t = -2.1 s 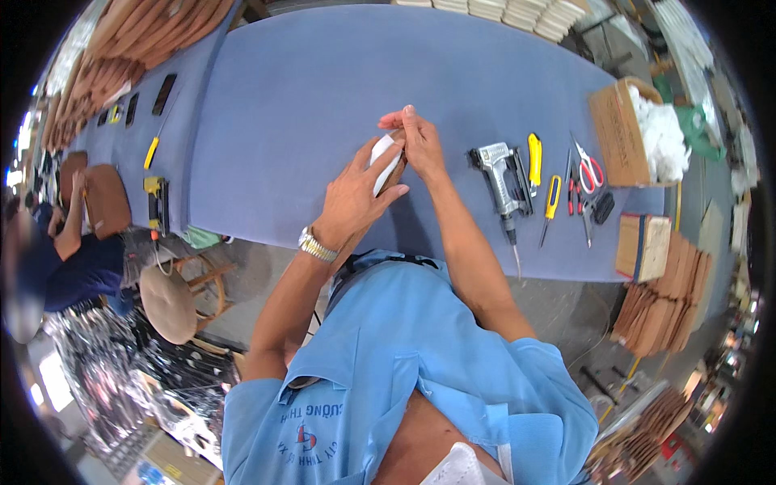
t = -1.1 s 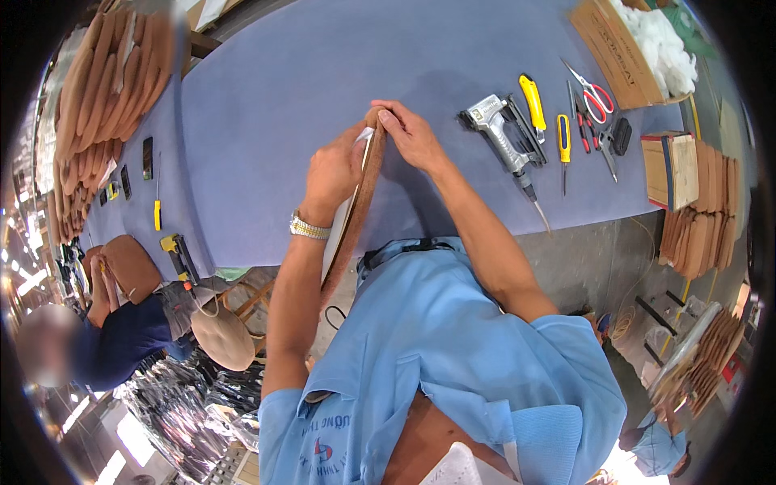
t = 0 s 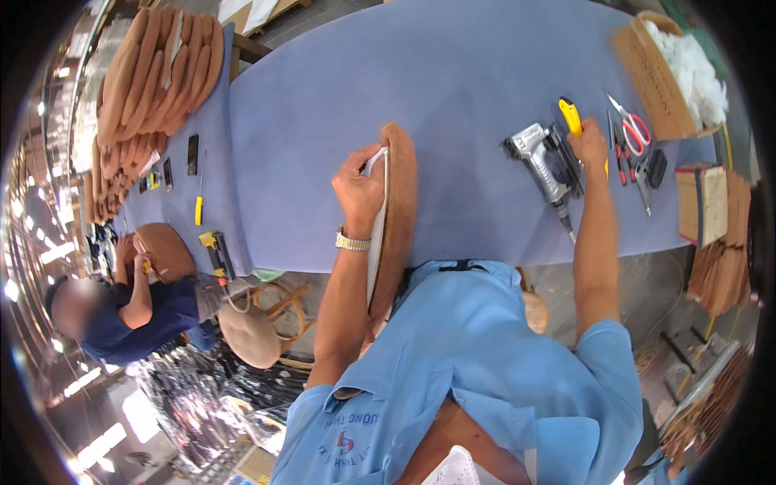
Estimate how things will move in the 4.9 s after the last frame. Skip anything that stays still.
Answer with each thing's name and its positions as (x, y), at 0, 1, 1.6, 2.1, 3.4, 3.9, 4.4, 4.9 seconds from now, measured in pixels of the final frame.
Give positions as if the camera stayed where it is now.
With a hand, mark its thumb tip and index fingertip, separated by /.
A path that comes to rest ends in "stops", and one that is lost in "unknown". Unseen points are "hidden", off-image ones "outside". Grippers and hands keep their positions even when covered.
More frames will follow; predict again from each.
brown upholstered cushion panel: (393, 224) (414, 198) (406, 189) (392, 190) (389, 185) (390, 187) (395, 185) (401, 190)
yellow utility knife: (575, 124) (397, 116) (388, 99) (366, 112) (342, 129) (343, 124) (346, 125) (355, 125)
left hand: (378, 155)/(376, 142) (347, 119)/(343, 113) (356, 114)/(338, 108) (336, 120)/(332, 110) (338, 122)/(334, 117) (341, 121)/(337, 115) (345, 121)/(341, 116) (350, 114)/(347, 111)
right hand: (572, 132)/(582, 124) (381, 95)/(383, 85) (377, 82)/(381, 71) (357, 99)/(358, 87) (343, 117)/(338, 106) (345, 115)/(342, 105) (348, 115)/(346, 105) (360, 112)/(356, 103)

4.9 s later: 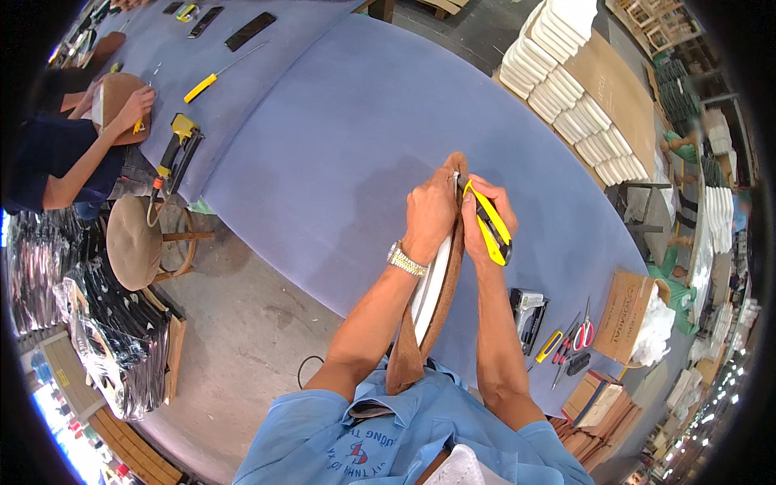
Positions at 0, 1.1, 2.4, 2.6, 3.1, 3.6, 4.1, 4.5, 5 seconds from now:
brown upholstered cushion panel: (434, 276) (404, 250) (447, 282) (441, 281) (444, 276) (458, 280) stops
yellow utility knife: (487, 223) (542, 296) (549, 309) stops
left hand: (452, 180)/(449, 172) (451, 152)/(443, 141) (485, 188)/(479, 178) (494, 199)/(488, 181) (495, 191)/(488, 178) (504, 194)/(500, 177) (502, 188)/(498, 177) (504, 197)/(504, 185) (507, 199)/(505, 186)
right hand: (470, 194)/(475, 185) (522, 294)/(530, 293) (496, 180)/(491, 177) (501, 189)/(495, 180) (501, 183)/(497, 176) (512, 185)/(511, 182) (512, 182)/(512, 181) (520, 194)/(517, 190) (519, 195)/(519, 193)

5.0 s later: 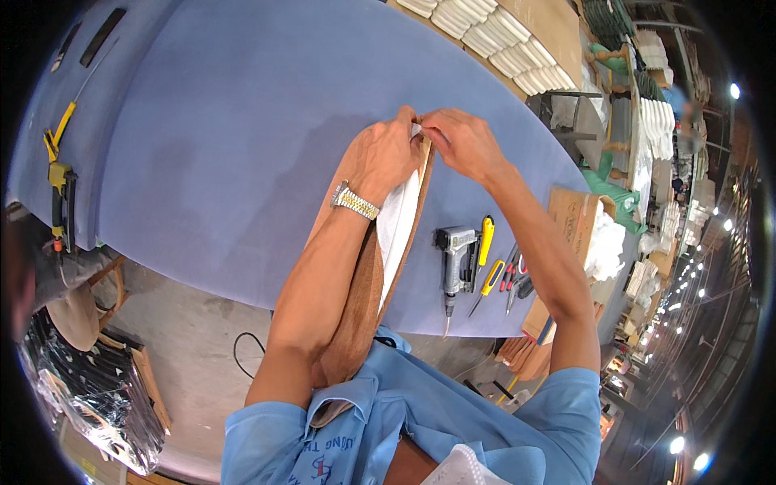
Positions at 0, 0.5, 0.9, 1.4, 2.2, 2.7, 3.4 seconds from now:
brown upholstered cushion panel: (378, 242) (380, 242) (379, 242) (373, 246) (331, 251) (328, 224) (324, 221)
left hand: (414, 138)/(410, 122) (416, 135)/(410, 121) (417, 135)/(409, 121) (415, 137)/(405, 124) (270, 310)/(273, 289) (234, 239)/(212, 227) (234, 241)/(224, 226)
right hand: (428, 132)/(427, 129) (430, 131)/(429, 126) (430, 131)/(429, 126) (424, 130)/(424, 125) (411, 114)/(410, 108) (427, 215)/(436, 200) (421, 276)/(424, 269)

